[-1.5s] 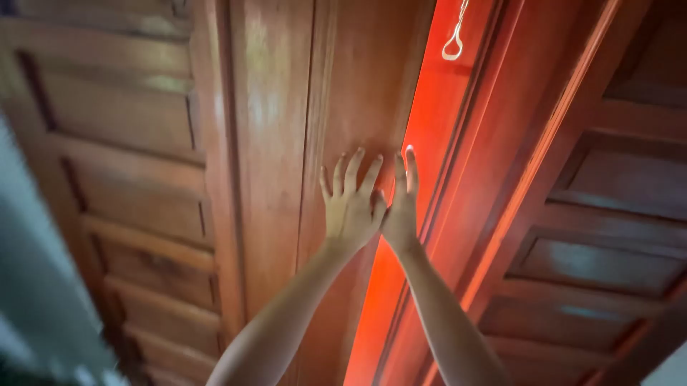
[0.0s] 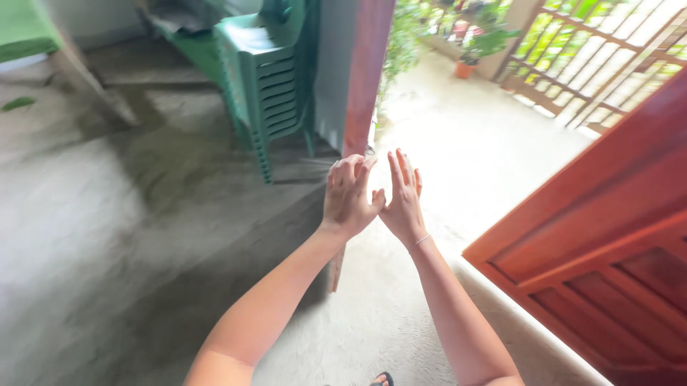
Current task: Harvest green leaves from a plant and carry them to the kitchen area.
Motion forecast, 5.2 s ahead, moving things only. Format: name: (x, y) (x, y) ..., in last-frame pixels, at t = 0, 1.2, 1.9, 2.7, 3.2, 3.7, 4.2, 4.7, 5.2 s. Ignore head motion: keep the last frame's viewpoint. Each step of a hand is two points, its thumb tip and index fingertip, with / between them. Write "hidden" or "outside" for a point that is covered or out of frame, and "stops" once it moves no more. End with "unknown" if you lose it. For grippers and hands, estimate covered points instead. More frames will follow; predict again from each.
wooden panel door with metal latch: (360, 118) (224, 143) (224, 143) hidden hidden hidden hidden hidden hidden
left hand: (381, 192)/(373, 158) (342, 168)/(332, 142) (412, 95)/(414, 81) (453, 39)/(455, 33) (461, 16)/(462, 12) outside outside outside outside
right hand: (376, 193)/(392, 152) (373, 177)/(376, 149) (445, 104)/(452, 87) (470, 49)/(472, 40) (477, 19)/(478, 10) outside outside outside outside

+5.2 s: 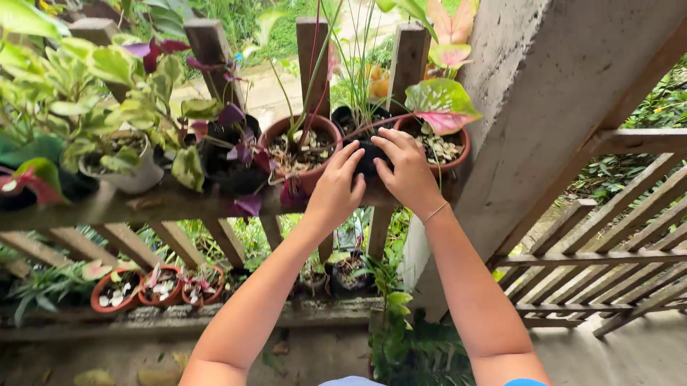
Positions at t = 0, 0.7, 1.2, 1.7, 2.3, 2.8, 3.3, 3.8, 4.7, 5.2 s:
bunch of thin green onion leaves: (362, 80) (362, 80) (362, 80) (356, 53) (404, 31) (367, 62) (358, 61) (360, 51) (368, 65) (369, 72)
left hand: (361, 177)/(361, 150) (341, 126)/(337, 120) (351, 117)/(344, 119) (353, 116)/(347, 119) (351, 117)/(345, 113) (354, 119)/(350, 115) (353, 116)/(351, 114) (350, 117)/(344, 113) (354, 109)/(343, 110) (351, 111)/(351, 112)
right hand: (377, 161)/(375, 138) (350, 109)/(340, 112) (350, 107)/(350, 107) (353, 98)/(351, 87) (413, 18)/(411, 19) (359, 102)/(357, 98) (354, 106)/(357, 105) (349, 62)/(353, 64) (361, 95)/(365, 87) (354, 107)/(361, 105)

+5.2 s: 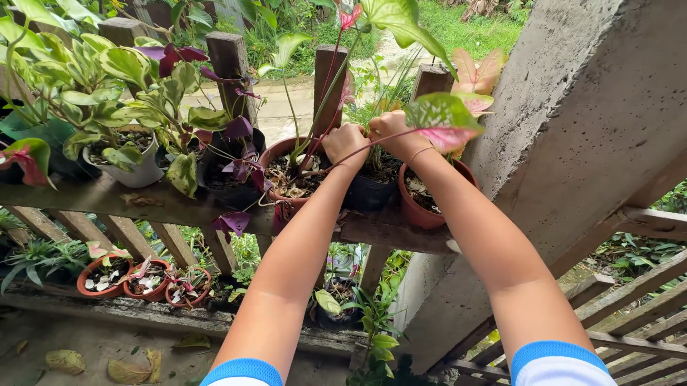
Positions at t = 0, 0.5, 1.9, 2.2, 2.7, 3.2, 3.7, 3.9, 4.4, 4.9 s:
bunch of thin green onion leaves: (389, 102) (389, 99) (387, 86) (389, 96) (386, 96) (386, 89) (416, 72) (433, 89) (445, 93) (398, 108)
left hand: (365, 137)/(365, 138) (372, 138)/(362, 142) (372, 141)/(364, 143) (377, 138)/(362, 142) (369, 141)/(360, 142) (371, 142)/(360, 144) (372, 139)/(359, 129) (365, 136)/(361, 116) (379, 142)/(376, 140) (381, 144)/(375, 142)
right hand: (368, 134)/(376, 133) (375, 129)/(375, 129) (369, 111)/(372, 110) (373, 134)/(373, 132) (373, 134)/(377, 134) (370, 118)/(371, 117) (453, 39)/(449, 38) (483, 29)/(479, 29) (459, 99)/(453, 98) (386, 135)/(387, 128)

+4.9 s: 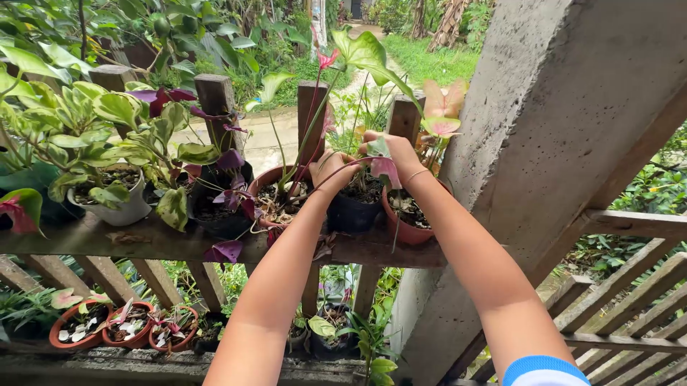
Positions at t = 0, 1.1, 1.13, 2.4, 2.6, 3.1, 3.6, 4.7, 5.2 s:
bunch of thin green onion leaves: (374, 134) (374, 118) (375, 116) (388, 150) (367, 155) (359, 155) (367, 150) (369, 135) (474, 95)
right hand: (365, 160)/(365, 153) (364, 142)/(361, 132) (366, 137)/(364, 125) (381, 159)/(382, 150) (365, 165)/(363, 158) (362, 166)/(352, 165) (366, 153)/(364, 147) (356, 144)/(349, 129) (500, 40)/(497, 34)

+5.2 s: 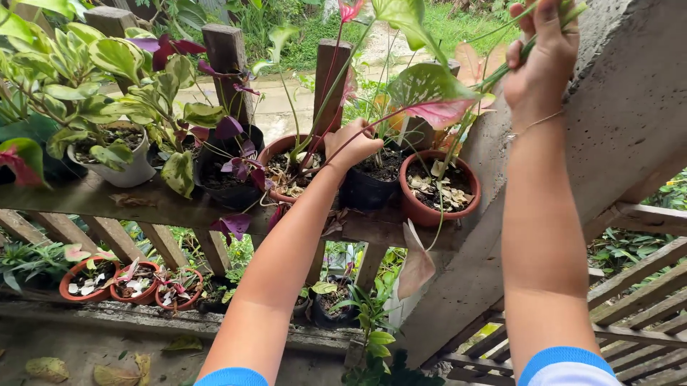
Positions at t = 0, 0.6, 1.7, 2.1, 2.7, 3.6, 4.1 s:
bunch of thin green onion leaves: (513, 62) (497, 106) (422, 112) (407, 121) (384, 128) (373, 133) (403, 109)
left hand: (377, 144)/(370, 134) (372, 141)/(366, 136) (378, 142)/(369, 134) (371, 142)/(370, 139) (366, 139)/(367, 135) (367, 144)/(358, 127) (372, 145)/(361, 130)
right hand: outside (509, 48)/(507, 48) (417, 110)/(425, 110) (390, 126)/(394, 123) (373, 136)/(378, 130) (382, 143)/(375, 142) (387, 111)/(390, 105)

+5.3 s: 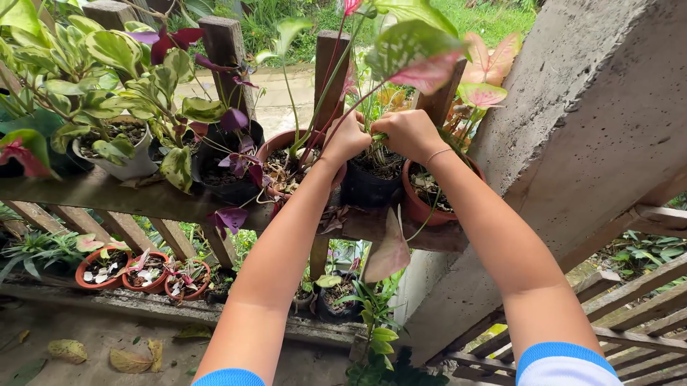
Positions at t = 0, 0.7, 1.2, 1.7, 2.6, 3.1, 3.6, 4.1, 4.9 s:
bunch of thin green onion leaves: (381, 134) (394, 111) (426, 119) (398, 127) (401, 120) (399, 117) (379, 134) (380, 129) (451, 96)
left hand: (366, 136)/(360, 121) (370, 143)/(361, 124) (385, 145)/(370, 131) (378, 145)/(372, 137) (378, 140)/(375, 136) (379, 148)/(369, 141) (371, 143)/(365, 139) (364, 144)/(364, 139) (374, 141)/(369, 132)
right hand: (382, 141)/(376, 132) (386, 118)/(382, 109) (407, 123)/(412, 115) (396, 135)/(388, 126) (391, 123)/(389, 111) (392, 122)/(387, 112) (382, 138)/(376, 132) (386, 136)/(381, 135) (433, 84)/(432, 85)

